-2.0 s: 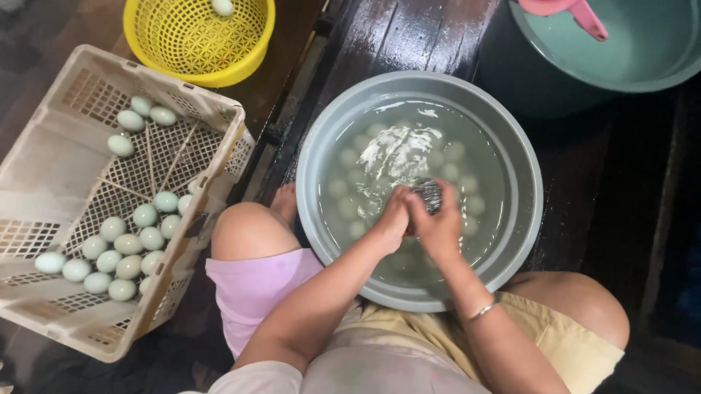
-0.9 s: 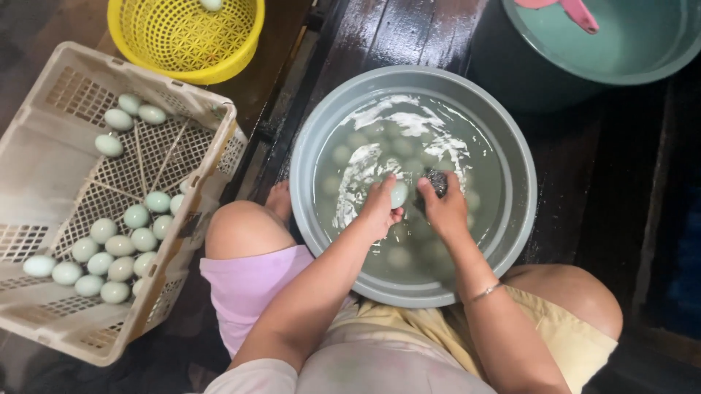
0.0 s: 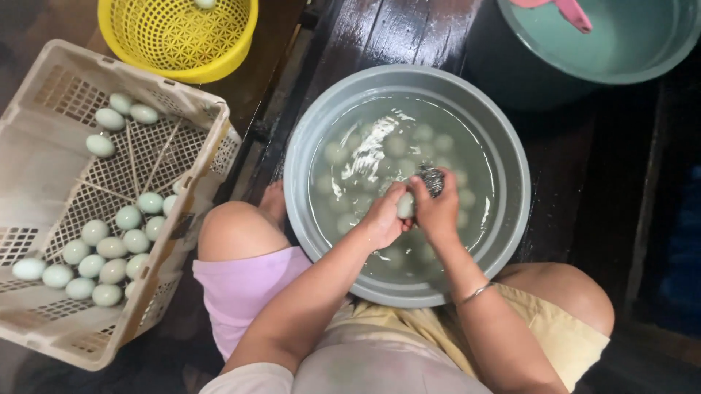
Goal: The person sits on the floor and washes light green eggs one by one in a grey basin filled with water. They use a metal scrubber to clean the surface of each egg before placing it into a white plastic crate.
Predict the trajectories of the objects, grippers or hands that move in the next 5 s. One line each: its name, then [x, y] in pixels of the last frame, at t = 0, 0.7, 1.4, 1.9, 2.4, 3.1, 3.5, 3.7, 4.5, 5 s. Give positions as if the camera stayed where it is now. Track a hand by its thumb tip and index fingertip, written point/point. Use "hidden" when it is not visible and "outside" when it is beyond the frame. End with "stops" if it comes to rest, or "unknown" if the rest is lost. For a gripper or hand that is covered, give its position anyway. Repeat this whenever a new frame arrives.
metal scrubber: [432, 181] [437, 179] [440, 175] [425, 193] [426, 191] [413, 198] [413, 201] [416, 204] [408, 206] [405, 210]
light green egg: [405, 205] [408, 204] [409, 205] [389, 197] [375, 130] [82, 203] [86, 211] [94, 211] [85, 211] [85, 211]
left hand: [404, 183]/[413, 194] [407, 184]/[416, 194] [406, 183]/[416, 193] [402, 200]/[389, 190] [391, 136]/[388, 117] [109, 196]/[91, 190] [105, 206]/[95, 205] [108, 208]/[97, 204] [372, 207]/[366, 204] [376, 229]/[363, 219]
right hand: [415, 179]/[435, 168] [423, 178]/[443, 169] [423, 174]/[449, 160] [415, 205]/[430, 188] [411, 198]/[429, 184] [399, 206]/[416, 191] [400, 208]/[418, 194] [402, 210]/[423, 191] [399, 216]/[411, 197] [398, 220]/[409, 204]

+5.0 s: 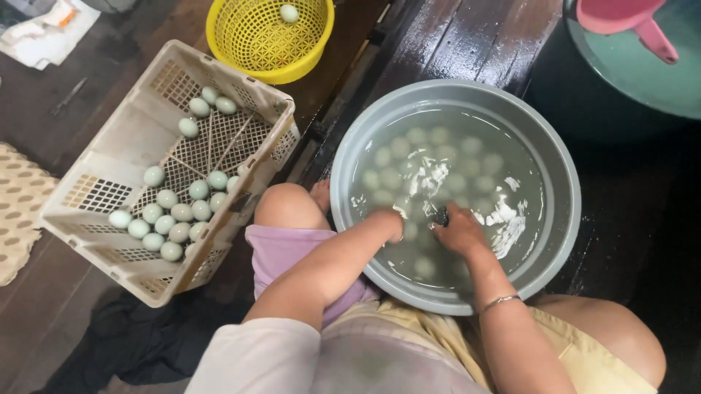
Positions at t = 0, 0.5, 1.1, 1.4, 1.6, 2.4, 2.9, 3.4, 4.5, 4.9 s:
metal scrubber: [440, 218] [460, 200] [480, 189] [467, 195] [460, 199] [461, 197] [476, 196] [458, 201] [475, 192] [476, 190]
light green egg: hidden [427, 202] [449, 215] [440, 212] [441, 212] [444, 211] [446, 210] hidden [446, 214] [445, 215]
left hand: [410, 236]/[399, 225] [427, 183]/[437, 197] [450, 193]/[459, 201] [447, 192]/[455, 199] [441, 191]/[450, 202] [436, 174]/[440, 186] [446, 190]/[453, 203] [443, 183]/[456, 197] [450, 192]/[455, 203] [450, 194]/[453, 202]
right hand: [432, 226]/[445, 214] [444, 191]/[456, 191] [468, 185]/[480, 184] [452, 190]/[477, 184] [444, 198]/[474, 187] [452, 191]/[472, 183] [463, 188]/[486, 188] [456, 191]/[479, 187] [458, 185]/[474, 180] [458, 187]/[477, 181]

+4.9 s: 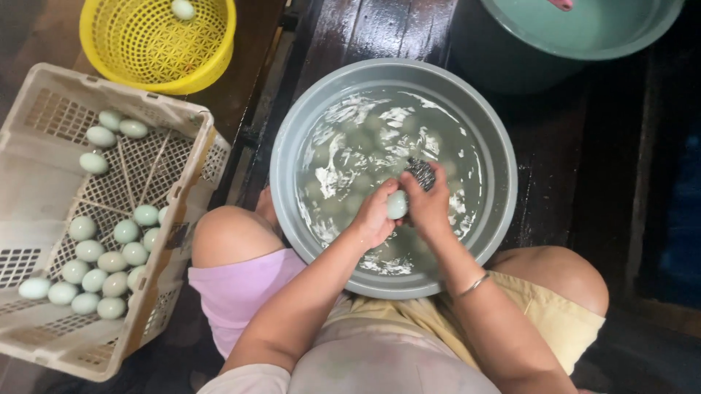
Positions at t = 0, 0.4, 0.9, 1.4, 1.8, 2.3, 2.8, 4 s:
metal scrubber: [421, 174] [419, 180] [415, 178] [425, 179] [420, 174] [399, 188] [417, 179] [409, 184]
light green egg: [396, 204] [390, 204] [391, 205] [389, 191] [395, 197] [393, 198] [391, 199] [388, 202]

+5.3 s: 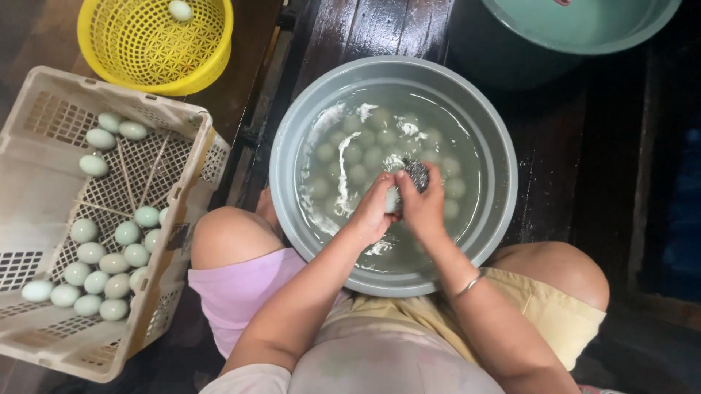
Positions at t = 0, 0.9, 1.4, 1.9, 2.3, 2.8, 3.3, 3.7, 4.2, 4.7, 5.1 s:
metal scrubber: [414, 177] [420, 172] [425, 167] [391, 189] [398, 183] [419, 172] [396, 186] [410, 178] [422, 172] [416, 180] [411, 177]
light green egg: [391, 199] [397, 202] [394, 193] [394, 194] [394, 194] [394, 195] [391, 197] [389, 200] [395, 201] [394, 192] [385, 185]
left hand: [394, 176]/[396, 183] [401, 178]/[401, 185] [390, 170]/[398, 183] [380, 168]/[395, 175] [390, 175]/[401, 184] [389, 175]/[403, 186] [386, 170]/[401, 180] [393, 173]/[398, 186] [398, 179]/[403, 185] [389, 172]/[401, 178] [376, 165]/[391, 179]
right hand: [400, 174]/[414, 165] [401, 175]/[418, 160] [409, 170]/[430, 153] [377, 191]/[395, 167] [381, 183]/[406, 161] [403, 172]/[426, 157] [401, 174]/[423, 160] [394, 179]/[420, 160] [406, 173]/[422, 159] [410, 192]/[422, 169] [399, 179]/[419, 159]

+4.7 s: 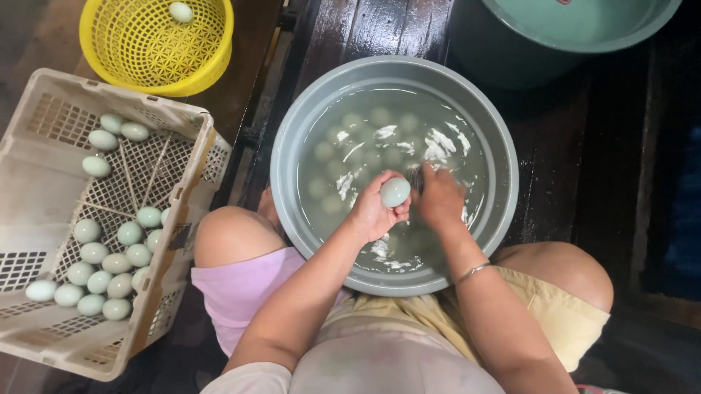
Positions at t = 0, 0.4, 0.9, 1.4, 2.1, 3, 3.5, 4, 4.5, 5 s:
metal scrubber: [416, 180] [412, 176] [400, 182] [418, 171] [419, 185] [418, 175] [404, 182] [420, 169] [423, 172] [415, 173]
right hand: [411, 191]/[423, 168] [399, 178]/[420, 159] [384, 182]/[408, 162] [402, 170]/[424, 155] [409, 195]/[422, 178] [404, 172]/[421, 164] [388, 183]/[412, 168] [403, 168]/[424, 157] [406, 174]/[423, 163] [404, 169]/[417, 158]

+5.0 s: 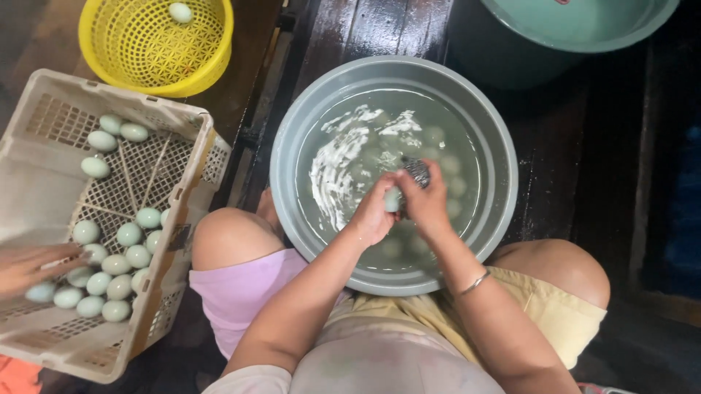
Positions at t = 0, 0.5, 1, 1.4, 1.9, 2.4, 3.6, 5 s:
metal scrubber: [415, 173] [414, 174] [406, 180] [412, 174] [417, 189] [421, 169] [420, 175] [412, 176]
light green egg: [392, 199] [391, 199] [386, 201] [389, 199] [386, 186] [397, 194] [388, 189] [390, 198]
left hand: [394, 177]/[402, 180] [392, 180]/[397, 179] [394, 180]/[397, 179] [393, 177]/[399, 181] [379, 169]/[398, 183] [390, 174]/[405, 187] [387, 172]/[395, 172] [397, 173]/[398, 185]
right hand: [404, 169]/[417, 158] [400, 173]/[413, 159] [391, 182]/[408, 164] [398, 176]/[415, 159] [409, 202]/[418, 183] [413, 167]/[424, 160] [404, 179]/[421, 167] [395, 174]/[417, 157]

